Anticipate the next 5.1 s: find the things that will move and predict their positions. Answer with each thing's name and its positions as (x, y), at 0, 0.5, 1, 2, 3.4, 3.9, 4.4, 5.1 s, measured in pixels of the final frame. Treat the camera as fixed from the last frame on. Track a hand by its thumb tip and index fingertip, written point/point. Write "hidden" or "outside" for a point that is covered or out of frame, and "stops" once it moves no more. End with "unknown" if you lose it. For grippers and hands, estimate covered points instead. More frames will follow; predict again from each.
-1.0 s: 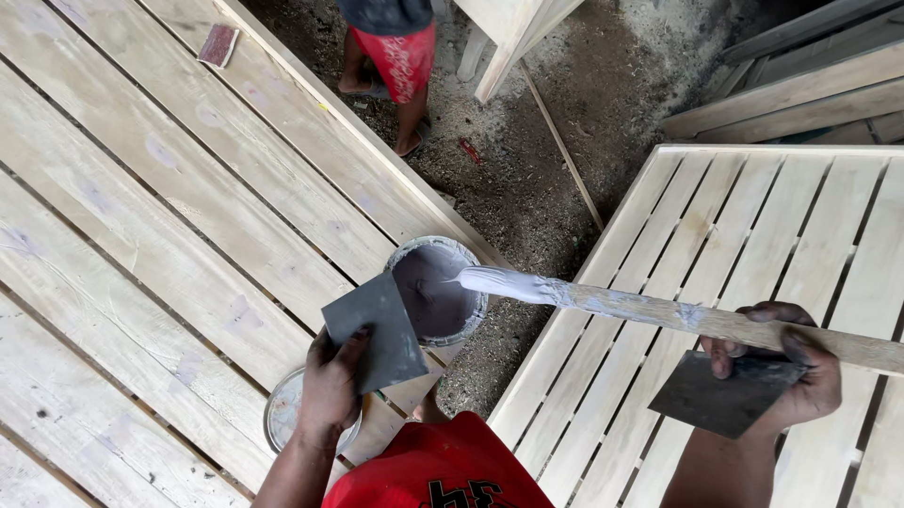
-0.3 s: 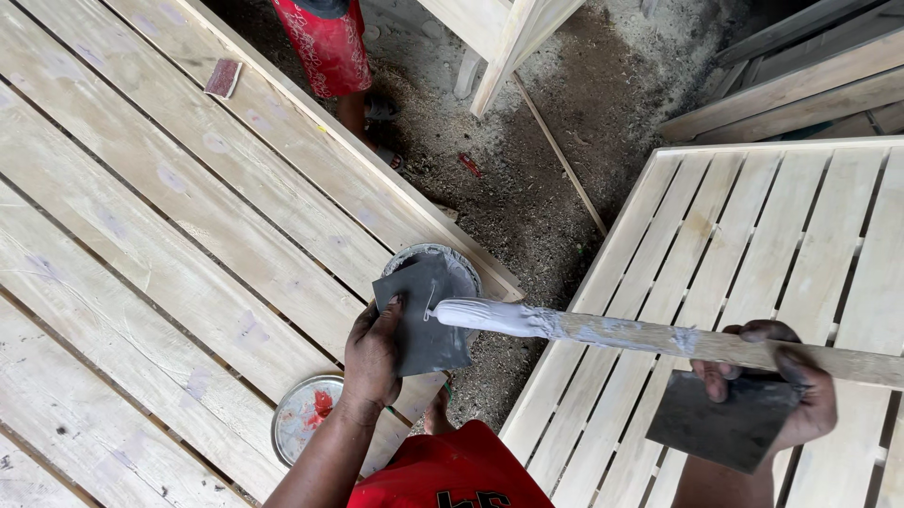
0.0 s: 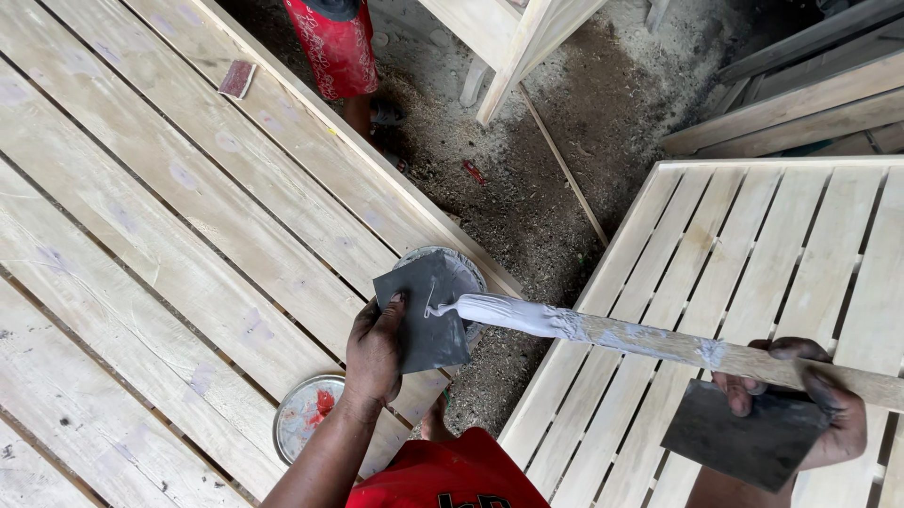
long wooden stirring stick: (706, 353) (715, 345) (564, 307) (546, 324) (546, 324) hidden hidden hidden
square gray metal scraper plate: (421, 315) (408, 320) (212, 471) outside outside outside outside hidden
dark metal scraper blade: (743, 432) (773, 434) (562, 382) (399, 502) outside outside outside hidden
left hand: (395, 298)/(411, 293) (364, 306)/(389, 299) (154, 499)/(175, 456) outside outside outside outside unknown
right hand: (824, 381)/(775, 366) (841, 375)/(795, 384) (571, 303)/(546, 293) outside/(384, 476) outside outside unknown

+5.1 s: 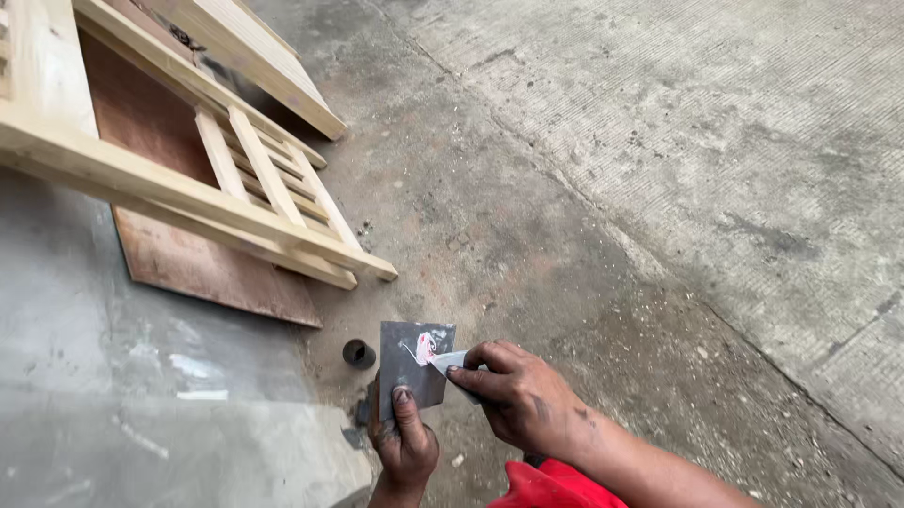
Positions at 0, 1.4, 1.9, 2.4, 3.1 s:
square gray metal scraper plate: (415, 364) outside outside outside outside
dark metal scraper blade: (456, 368) outside outside outside outside
left hand: (402, 397)/(412, 377) outside outside outside outside
right hand: (480, 395)/(455, 375) outside outside outside outside

